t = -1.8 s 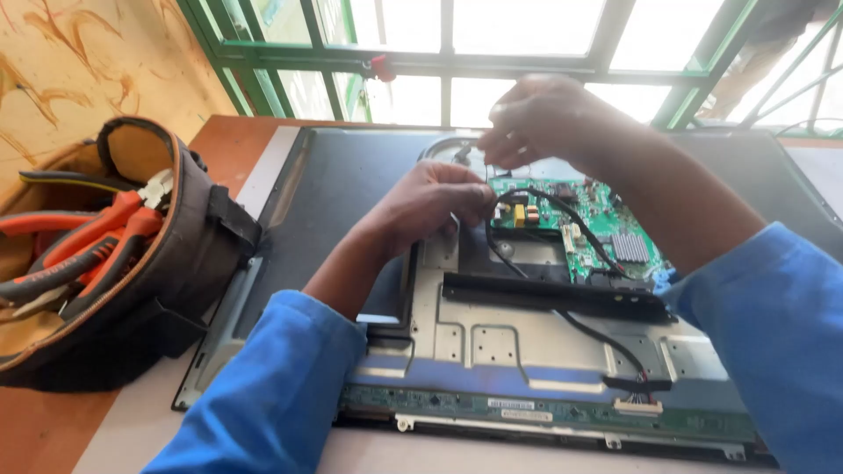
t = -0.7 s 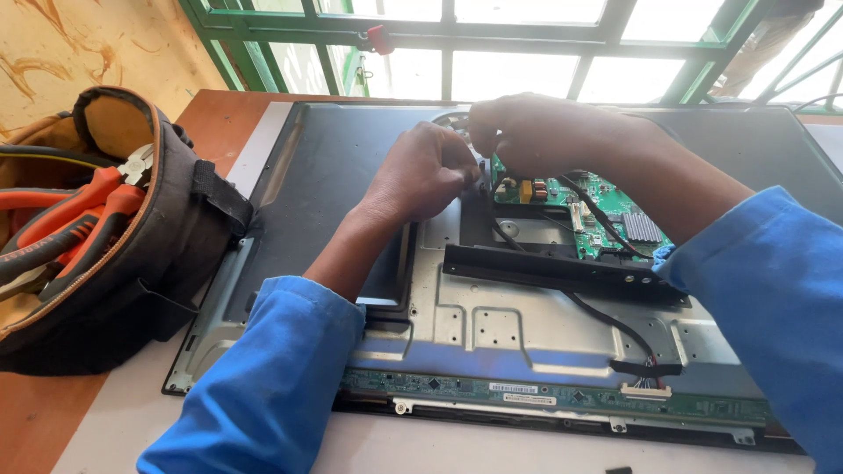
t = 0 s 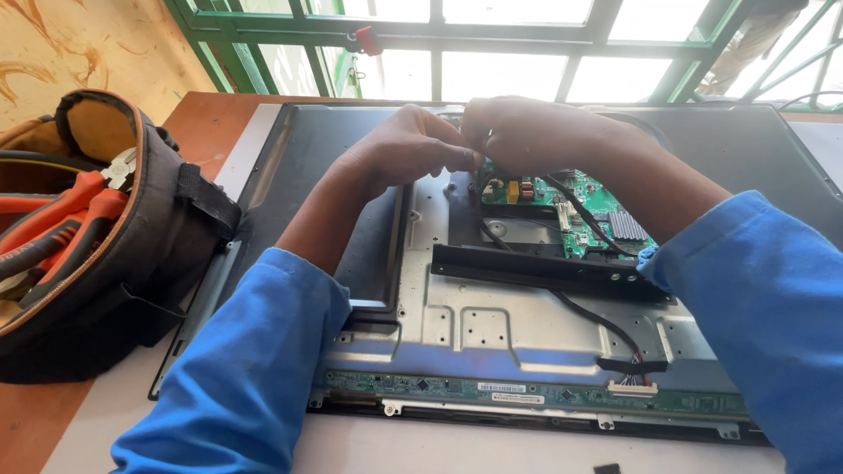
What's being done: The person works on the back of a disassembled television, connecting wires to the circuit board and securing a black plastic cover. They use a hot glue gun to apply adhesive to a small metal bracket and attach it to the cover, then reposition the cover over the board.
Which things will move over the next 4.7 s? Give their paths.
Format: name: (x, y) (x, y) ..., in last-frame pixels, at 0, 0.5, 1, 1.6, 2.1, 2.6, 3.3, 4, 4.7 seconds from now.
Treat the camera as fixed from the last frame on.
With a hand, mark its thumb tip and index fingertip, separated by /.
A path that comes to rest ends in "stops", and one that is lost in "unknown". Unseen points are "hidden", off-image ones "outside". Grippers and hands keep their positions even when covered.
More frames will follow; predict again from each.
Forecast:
long black plastic cover: (549, 274) (549, 274) (549, 274) (549, 274) (549, 274) (549, 274) (549, 274) (571, 287) (559, 279)
thin black wires: (474, 155) (472, 140) (467, 126) (491, 144) (493, 144) (495, 140) (514, 135) (492, 150) (492, 150)
left hand: (478, 159)/(472, 157) (467, 140)/(469, 139) (466, 144)/(469, 129) (494, 139)/(492, 145) (495, 141)/(478, 155) (499, 137)/(480, 160) (481, 102)/(483, 91) (570, 276)/(538, 267) (558, 281)/(537, 272)
right hand: (497, 144)/(488, 161) (495, 133)/(471, 131) (495, 138)/(470, 137) (519, 135)/(497, 152) (514, 140)/(490, 138) (513, 140)/(493, 138) (601, 116)/(578, 125) (616, 180)/(617, 190) (670, 292)/(658, 279)

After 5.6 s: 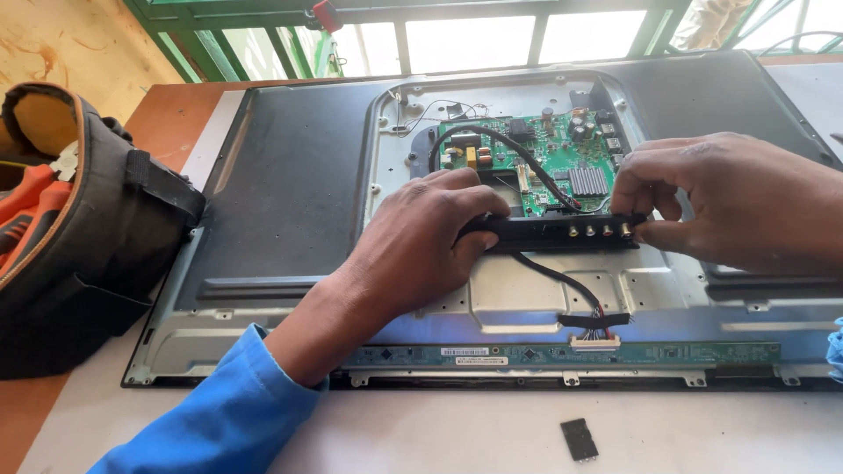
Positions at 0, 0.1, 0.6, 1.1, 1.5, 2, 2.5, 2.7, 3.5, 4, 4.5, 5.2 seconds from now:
left hand: (492, 237)/(504, 217) (481, 241)/(484, 211) (426, 243)/(447, 223) (483, 247)/(477, 221) (496, 241)/(479, 233) (496, 241)/(480, 236) (436, 239)/(461, 218) (409, 235)/(422, 231) (425, 241)/(413, 237) (446, 240)/(420, 221) (455, 234)/(438, 207) (533, 276)/(545, 260)
right hand: (643, 232)/(633, 225) (642, 236)/(635, 226) (638, 239)/(636, 221) (639, 242)/(639, 226) (644, 241)/(640, 227) (644, 238)/(639, 223) (643, 229)/(640, 222) (647, 231)/(633, 220) (639, 235)/(645, 217) (652, 235)/(646, 205) (653, 239)/(651, 204) (621, 248)/(622, 226)

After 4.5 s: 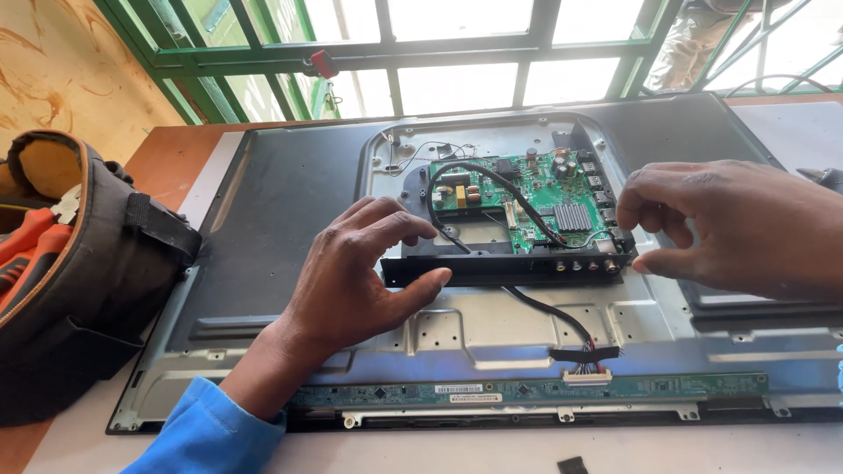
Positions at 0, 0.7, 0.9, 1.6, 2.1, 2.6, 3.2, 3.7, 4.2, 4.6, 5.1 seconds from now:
long black plastic cover: (503, 270) (503, 270) (503, 270) (541, 271) (539, 272) (532, 271) (543, 267) (482, 274) stops
hot glue gun: (826, 183) (826, 183) (826, 183) (826, 183) (826, 183) (826, 183) (826, 183) (826, 183) (826, 183) outside outside
left hand: (449, 271)/(432, 245) (524, 311)/(535, 295) (529, 284)/(541, 257) (521, 264)/(557, 248) (515, 267)/(555, 249) (513, 265)/(551, 249) (542, 261)/(540, 233) (552, 244)/(575, 205) (836, 214)/outside outside outside
right hand: (639, 271)/(635, 238) (609, 281)/(609, 260) (626, 269)/(611, 257) (632, 268)/(615, 256) (629, 267)/(616, 256) (622, 268)/(621, 258) (626, 272)/(613, 255) (601, 252)/(594, 244) (835, 176)/(842, 176) outside outside

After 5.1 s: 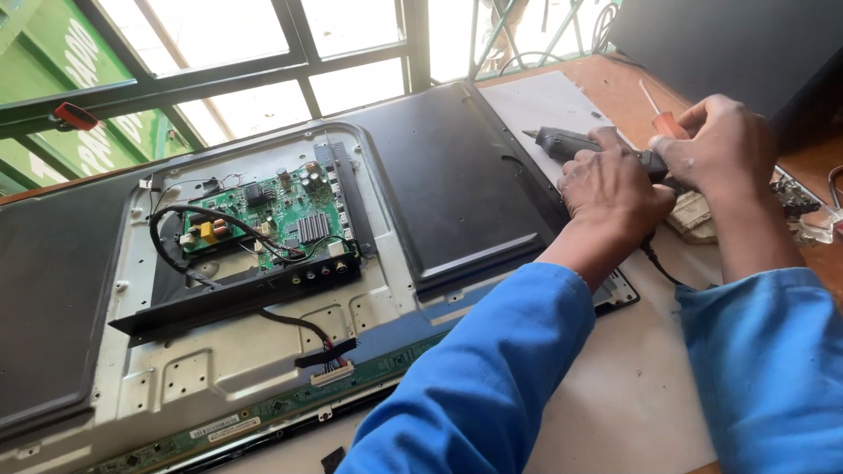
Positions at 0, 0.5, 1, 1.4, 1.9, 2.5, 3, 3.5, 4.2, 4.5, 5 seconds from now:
hot glue gun: (603, 150) (637, 107) (594, 89) (573, 97) (391, 56) outside outside outside outside outside outside
small bracket: (333, 461) (333, 461) (333, 461) (333, 461) (333, 461) (333, 461) hidden hidden (106, 224) (108, 228) (120, 240)
orange-handled screwdriver: (665, 122) (680, 153) hidden hidden hidden hidden hidden hidden hidden hidden hidden
left hand: (661, 191)/(596, 139) (665, 160)/(599, 112) (621, 133)/(587, 149) (611, 125)/(611, 134) (530, 66)/(536, 86) (306, 138)/(345, 132) (336, 451)/(345, 431) (332, 435)/(331, 422) (92, 206)/(128, 210) (91, 211)/(133, 206) (104, 220)/(134, 214)
right hand: (657, 136)/(684, 133) (698, 102)/(699, 124) (653, 102)/(646, 114) (640, 85)/(618, 100) (560, 66)/(560, 86) (362, 94)/(344, 97) (237, 143)/(235, 157) (242, 160)/(245, 175) (233, 156)/(233, 179) (238, 165)/(237, 163) (245, 179)/(246, 230)

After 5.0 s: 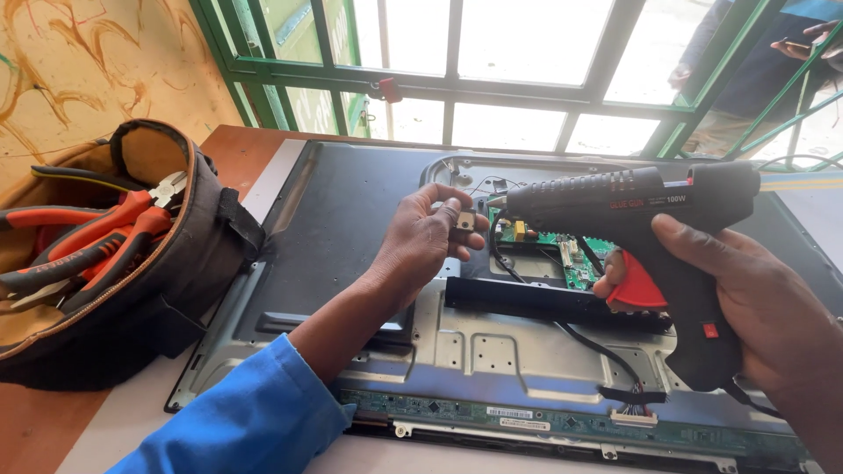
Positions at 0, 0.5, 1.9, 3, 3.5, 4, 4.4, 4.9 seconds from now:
hot glue gun: (648, 220) (646, 217) (630, 233) (638, 235) (642, 233) (638, 234) (645, 233) (651, 233)
left hand: (455, 199)/(473, 201) (464, 234)/(473, 207) (476, 247)/(472, 224) stops
right hand: (661, 220)/(610, 259) (651, 222)/(604, 266) (627, 241)/(586, 245) (627, 255)/(623, 295) (628, 252)/(617, 276) (621, 251)/(631, 316) (630, 253)/(649, 299) (634, 251)/(623, 277)

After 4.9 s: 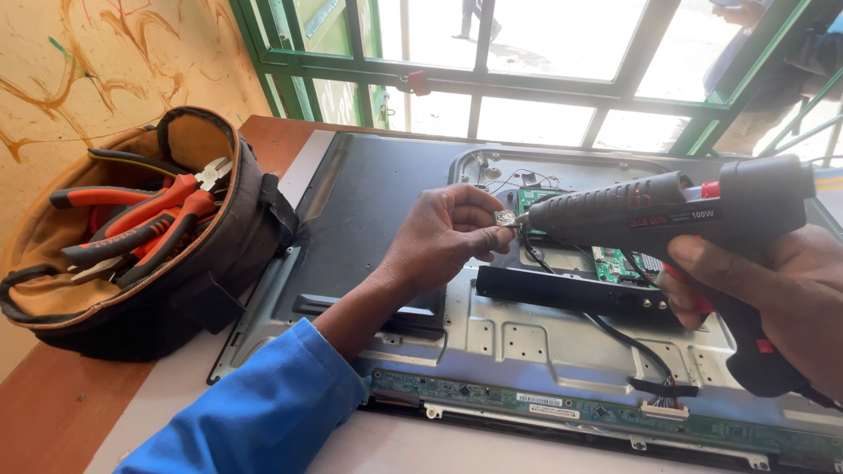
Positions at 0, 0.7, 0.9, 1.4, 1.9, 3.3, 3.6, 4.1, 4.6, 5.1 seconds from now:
long black plastic cover: (581, 294) (581, 294) (581, 294) (581, 294) (581, 294) (581, 294) (581, 294) (581, 294) (581, 294) (560, 293)
hot glue gun: (694, 224) (725, 180) (750, 160) (725, 174) (701, 199) outside outside outside hidden hidden
small bracket: (504, 219) (497, 209) (502, 204) (505, 190) (502, 182) outside outside outside (593, 142) (525, 178)
left hand: (516, 236)/(506, 215) (508, 222)/(494, 209) (511, 219)/(498, 200) (501, 205)/(502, 187) (495, 196)/(503, 175) outside outside outside (603, 142)/(586, 170) (535, 182)/(525, 188)
right hand: (675, 241)/(662, 267) (726, 215)/(709, 215) (761, 207)/(731, 186) (763, 193)/(700, 203) (716, 207)/(668, 269) outside outside outside (580, 222)/(593, 247) (552, 293)/(539, 276)

